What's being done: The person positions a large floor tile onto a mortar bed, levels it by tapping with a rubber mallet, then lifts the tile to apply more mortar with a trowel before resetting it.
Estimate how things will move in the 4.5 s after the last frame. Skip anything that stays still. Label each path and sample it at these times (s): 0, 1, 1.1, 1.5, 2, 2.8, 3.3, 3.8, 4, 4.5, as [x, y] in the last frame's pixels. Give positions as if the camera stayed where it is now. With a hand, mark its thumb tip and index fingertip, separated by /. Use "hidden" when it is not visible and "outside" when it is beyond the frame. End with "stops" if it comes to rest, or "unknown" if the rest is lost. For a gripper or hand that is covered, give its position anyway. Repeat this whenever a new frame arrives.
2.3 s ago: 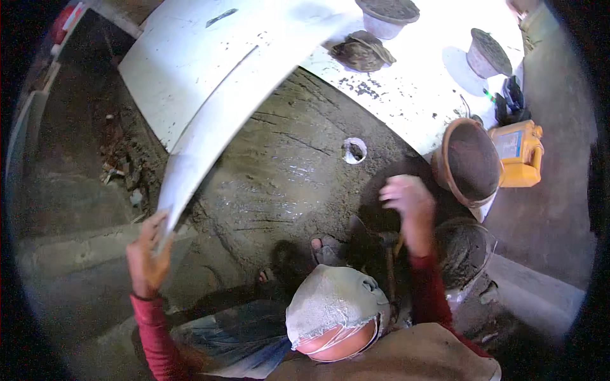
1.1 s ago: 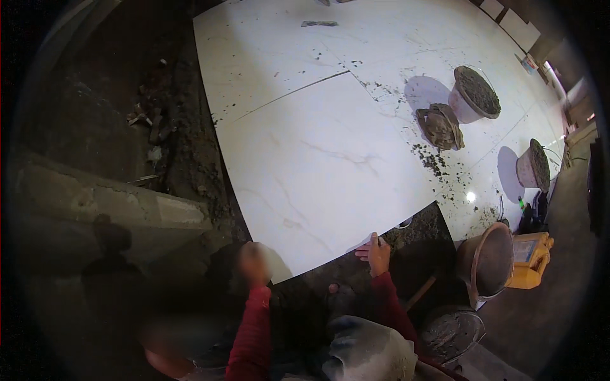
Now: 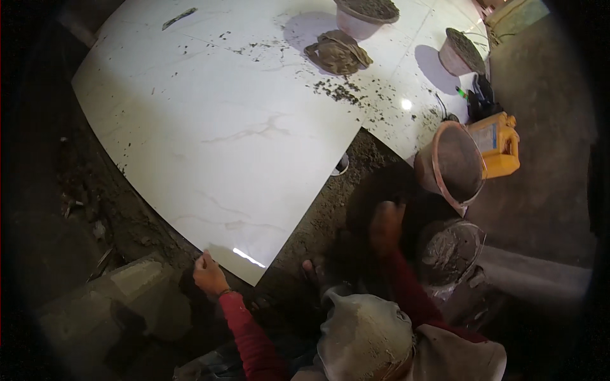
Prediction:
large white marble-look floor tile: [243, 167] [248, 148] stops
rubber mallet with wooden handle: hidden [383, 235] [362, 212] [273, 171] [263, 131] [252, 120] [289, 98] [263, 100] [279, 105] [266, 66]
left hand: [207, 253]/[207, 256] [245, 205]/[221, 192] [240, 192]/[222, 177] [233, 173]/[216, 159] [227, 172]/[209, 158] [210, 136]/[192, 124] [207, 141]/[190, 129] [208, 141]/[190, 129] [211, 137]/[193, 126] [212, 136]/[194, 126]
right hand: [373, 207]/[375, 208] [389, 262]/[392, 259] [371, 246]/[375, 239] [287, 195]/[295, 189] [276, 172]/[288, 170] [268, 142]/[275, 137] [261, 121]/[266, 119] [264, 131]/[270, 133] [260, 126]/[266, 115] [271, 100]/[272, 107]

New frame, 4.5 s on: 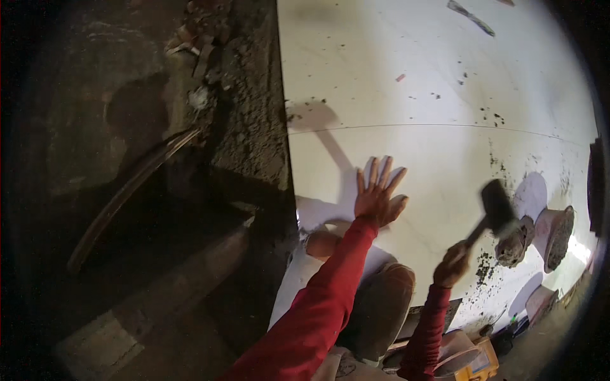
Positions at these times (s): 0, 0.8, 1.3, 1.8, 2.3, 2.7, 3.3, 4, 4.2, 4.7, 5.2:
rubber mallet with wooden handle: [491, 216] [447, 260] [460, 218] [445, 257] [456, 258] [458, 250] [486, 227] [483, 245] [419, 182] [468, 242] [433, 193]
left hand: [405, 198]/[402, 167] [398, 171]/[388, 138] [389, 169]/[379, 135] [433, 170]/[438, 139] [433, 164]/[434, 132] [429, 163]/[426, 128] [398, 159]/[391, 126] [365, 162]/[354, 130] [364, 158]/[353, 126] [364, 160]/[349, 127] [364, 160]/[346, 125]
right hand: [463, 248]/[456, 242] [428, 254]/[431, 257] [449, 245]/[447, 243] [431, 260]/[436, 260] [436, 266]/[444, 261] [438, 264]/[441, 253] [448, 244]/[448, 229] [429, 223]/[429, 222] [419, 220]/[422, 213] [431, 235]/[426, 229] [424, 228]/[427, 219]

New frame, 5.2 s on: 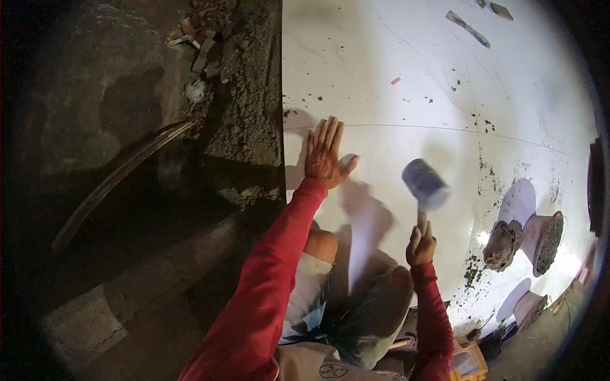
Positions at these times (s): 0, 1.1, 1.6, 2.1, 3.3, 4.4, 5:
rubber mallet with wooden handle: [424, 194] [423, 275] [429, 247] [439, 222] [496, 240] [382, 254] [400, 278]
left hand: [358, 158]/[343, 123] [410, 154]/[409, 124] unknown
right hand: [415, 229]/[418, 220] [426, 278]/[435, 276] [416, 281]/[425, 283] [432, 248]/[438, 249] [428, 262]/[425, 254] [362, 297]/[373, 294] [373, 310]/[378, 309]

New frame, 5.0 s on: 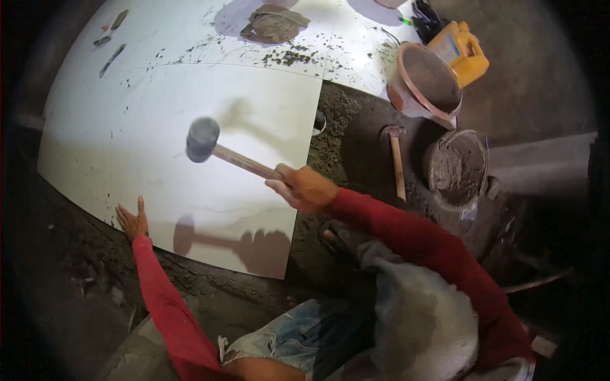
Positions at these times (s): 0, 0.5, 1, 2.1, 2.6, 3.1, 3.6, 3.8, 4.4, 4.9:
rubber mallet with wooden handle: [222, 150] [444, 153] [444, 132] [458, 159] [451, 168] [440, 175] [431, 176] [431, 173] [406, 129] [325, 113]
trowel with wooden handle: hidden [401, 238] [401, 238] [420, 238] [420, 231] [424, 21] [403, 64] [396, 46] [398, 32] [398, 32]
empty orange-brown plastic bucket: [425, 82] [425, 82] [425, 82] [425, 82] [425, 82] [425, 82] [424, 77] [415, 57] stops
left hand: [141, 197]/[117, 201] [145, 219]/[123, 226] [328, 242]/[322, 235] [407, 245]/[413, 236] [402, 241]/[407, 228] [450, 19]/outside [416, 89]/[396, 86] [404, 71]/[385, 65] [238, 204]/[215, 198] [235, 203]/[210, 195]
right hand: [275, 186]/[284, 179] [435, 170]/[439, 137] [456, 146]/[446, 120] [464, 168]/[466, 154] [458, 179]/[460, 166] [446, 189]/[450, 172] [435, 185]/[435, 168] [429, 178]/[430, 161] [440, 126]/[425, 112] [346, 135]/[345, 135]

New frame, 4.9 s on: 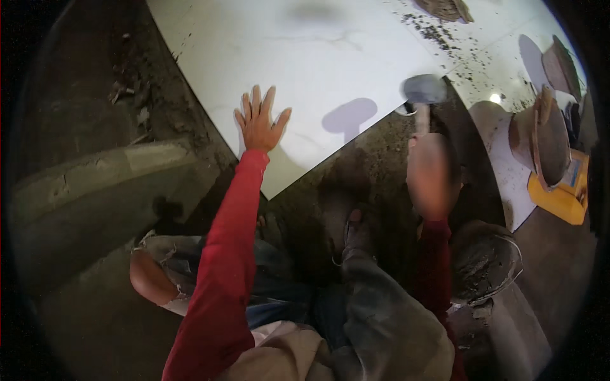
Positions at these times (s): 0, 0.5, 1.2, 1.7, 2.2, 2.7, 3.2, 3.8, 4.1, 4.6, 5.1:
rubber mallet with wooden handle: [423, 103] [312, 107] [293, 141] [277, 90] [269, 66] [258, 41] [235, 4] outside outside [286, 2] [460, 103]
left hand: [287, 112]/[272, 90] [282, 99]/[267, 77] [254, 90]/[236, 73] [243, 76]/[221, 65] [236, 69]/[217, 57] [235, 69]/[218, 57] [236, 52]/[221, 42] [236, 44]/[219, 35] [231, 37]/[213, 31] stops
right hand: [424, 138]/[424, 138] [330, 142]/[343, 134] [303, 167]/[317, 158] [296, 125]/[309, 117] [290, 87]/[302, 82] [278, 62]/[293, 60] [267, 47]/[285, 42] [273, 27]/[288, 25] [278, 35]/[294, 35] [307, 38]/[321, 38] [442, 124]/[429, 129]

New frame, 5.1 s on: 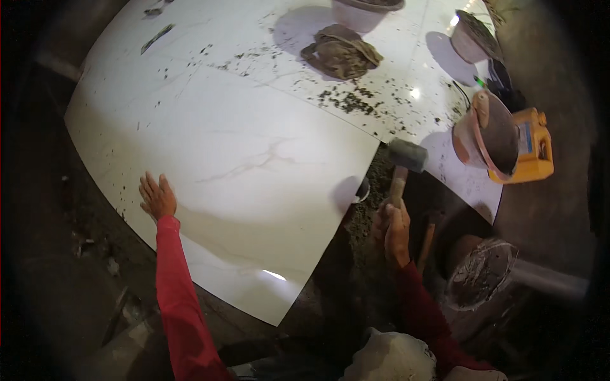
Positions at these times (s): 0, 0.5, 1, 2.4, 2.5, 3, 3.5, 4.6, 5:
rubber mallet with wooden handle: [403, 169] [381, 223] [386, 213] [237, 49] [233, 88] [219, 72] [244, 77] [241, 155] [271, 175]
left hand: [166, 176]/[148, 172] [191, 236]/[169, 230] [189, 240]/[168, 235] [186, 151]/[160, 149] [189, 148]/[163, 146] [169, 172]/[146, 170] [171, 173]/[148, 172] [154, 185]/[136, 182] [165, 197]/[146, 192]
right hand: [395, 199]/[385, 208] [369, 231]/[358, 240] [382, 227]/[374, 239] [244, 97]/[253, 94] [248, 112]/[258, 107] [242, 100]/[254, 119] [249, 113]/[259, 125] [277, 196]/[285, 188] [299, 212]/[310, 207]

